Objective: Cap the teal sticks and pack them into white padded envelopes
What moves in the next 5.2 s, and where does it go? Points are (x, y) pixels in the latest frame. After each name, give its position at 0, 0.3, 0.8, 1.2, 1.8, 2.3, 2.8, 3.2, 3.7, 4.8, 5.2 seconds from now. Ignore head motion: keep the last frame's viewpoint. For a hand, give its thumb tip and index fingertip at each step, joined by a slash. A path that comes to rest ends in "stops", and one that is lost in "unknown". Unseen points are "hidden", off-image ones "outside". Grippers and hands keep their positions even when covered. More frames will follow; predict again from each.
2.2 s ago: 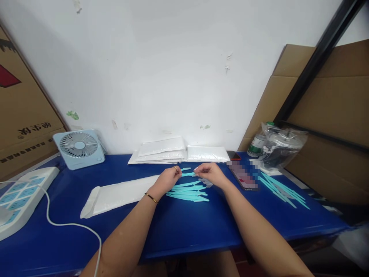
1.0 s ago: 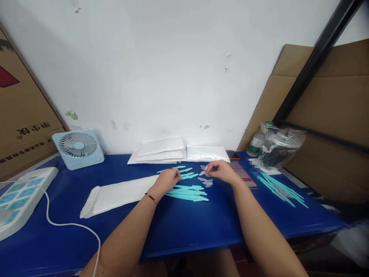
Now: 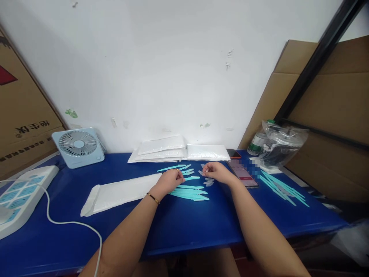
left hand: (184, 180)/(182, 181) (182, 176)/(180, 178) (185, 175)/(183, 175) (185, 178)/(181, 169) (187, 186)/(185, 187) (180, 172)/(180, 174) (183, 175)/(184, 173) (188, 190)/(186, 190) (187, 180)/(184, 182) (187, 189)/(186, 188) (184, 182)/(182, 184)
right hand: (202, 175)/(204, 175) (200, 175)/(201, 174) (197, 175)/(196, 174) (210, 177)/(207, 175) (210, 174)/(209, 173) (206, 170)/(207, 169) (205, 175)/(203, 173) (210, 181)/(207, 179) (208, 168)/(207, 165) (213, 189)/(212, 186) (209, 184)/(209, 181)

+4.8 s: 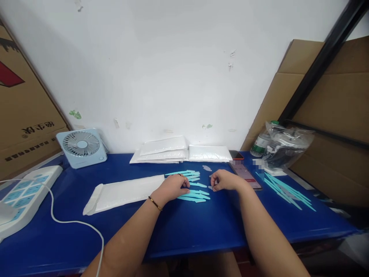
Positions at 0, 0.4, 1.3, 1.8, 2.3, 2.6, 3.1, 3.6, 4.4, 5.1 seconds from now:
left hand: (189, 190)/(188, 189) (186, 183)/(184, 185) (184, 180)/(184, 177) (186, 184)/(184, 186) (182, 176)/(180, 178) (183, 176)/(180, 178) (184, 180)/(184, 177) (186, 191)/(185, 192) (182, 175)/(181, 177) (185, 175)/(185, 177)
right hand: (215, 191)/(215, 188) (211, 185)/(211, 183) (212, 173)/(211, 172) (210, 174)/(211, 175) (209, 173)/(210, 171) (205, 175)/(207, 172) (213, 165)/(211, 164) (210, 169)/(210, 170) (206, 172)/(204, 171) (200, 177)/(198, 173)

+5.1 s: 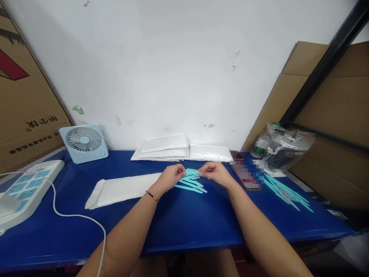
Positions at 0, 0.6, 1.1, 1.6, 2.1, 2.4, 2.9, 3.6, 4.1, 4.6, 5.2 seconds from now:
white padded envelope: (126, 189) (126, 189) (126, 189) (126, 189) (126, 189) (126, 189) (126, 189) (126, 189) (126, 189) (126, 189) (176, 176)
bunch of teal sticks: (190, 181) (190, 181) (190, 181) (190, 181) (196, 180) (196, 181) (199, 178) (194, 167) (193, 175) (202, 169) (204, 171)
left hand: (185, 173)/(185, 175) (189, 185)/(186, 186) (188, 174)/(185, 174) (191, 179)/(189, 173) (191, 187)/(190, 180) (191, 187)/(190, 182) (189, 184)/(191, 180) (195, 177)/(194, 176) (211, 197)/(208, 190) (179, 185)/(176, 165) (157, 149)/(155, 149)
right hand: (200, 175)/(199, 171) (209, 169)/(209, 171) (208, 170)/(207, 165) (202, 177)/(200, 173) (204, 191)/(199, 177) (203, 188)/(199, 183) (207, 186)/(204, 183) (220, 163)/(206, 152) (202, 197)/(191, 161) (198, 165)/(198, 166) (191, 174)/(190, 168)

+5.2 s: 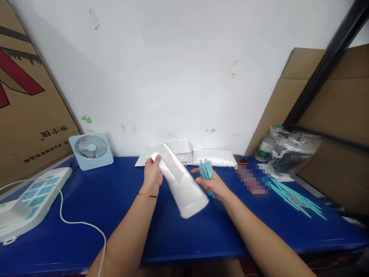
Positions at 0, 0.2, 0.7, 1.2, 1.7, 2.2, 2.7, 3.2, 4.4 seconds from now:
white padded envelope: (180, 182) (183, 177) (187, 186) (192, 176) (179, 173) (197, 220) (197, 215) (196, 213) (209, 154)
bunch of teal sticks: (207, 177) (209, 174) (230, 167) (223, 162) hidden hidden hidden hidden hidden
left hand: (161, 155)/(159, 155) (162, 155)/(151, 151) (187, 195)/(195, 176) (196, 185)/(194, 168) (187, 173)/(187, 157) (191, 274)/(192, 252) (190, 249)/(192, 239) (193, 254)/(192, 244) (166, 225)/(169, 210)
right hand: (195, 180)/(194, 173) (198, 179)/(201, 177) (222, 161)/(222, 164) (213, 154)/(208, 157) (205, 166)/(204, 158) (214, 262)/(208, 261) (212, 248)/(208, 246) (207, 256)/(208, 247) (225, 150)/(225, 152)

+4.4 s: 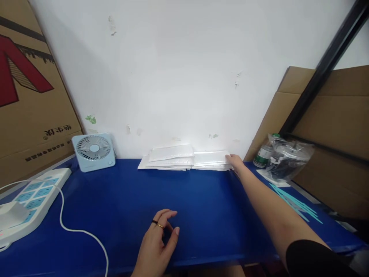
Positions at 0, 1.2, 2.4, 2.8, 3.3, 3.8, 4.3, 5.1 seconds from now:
white padded envelope: (171, 152) (188, 192) (161, 165) (168, 152) (130, 199) stops
bunch of teal sticks: hidden hidden (193, 208) (191, 208) (201, 209) stops
left hand: (175, 228)/(177, 213) (179, 185)/(166, 174) (167, 142)/(141, 123) (179, 165)/(167, 140) (181, 201)/(180, 198) (189, 185)/(188, 184) (195, 193)/(192, 193) (198, 194)/(193, 194)
right hand: (227, 155)/(227, 157) (220, 212)/(209, 208) (200, 214)/(196, 194) (200, 216)/(195, 196) (204, 181)/(202, 182) (209, 179)/(208, 181) (203, 192)/(203, 192) (211, 192)/(211, 192)

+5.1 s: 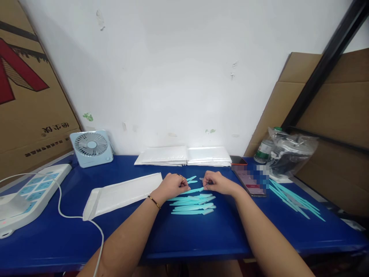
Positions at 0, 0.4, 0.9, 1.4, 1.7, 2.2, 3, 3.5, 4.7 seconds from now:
left hand: (190, 190)/(187, 190) (183, 184)/(182, 184) (189, 189)/(188, 190) (184, 201)/(181, 198) (188, 188)/(184, 189) (192, 195)/(189, 191) (186, 188)/(183, 176) (186, 174)/(188, 180) (186, 191)/(190, 182)
right hand: (204, 189)/(205, 188) (209, 181)/(209, 182) (203, 189)/(205, 188) (202, 185)/(203, 186) (201, 188)/(202, 189) (210, 197)/(211, 193) (213, 201)/(212, 195) (206, 192)/(207, 190) (205, 199)/(205, 196)

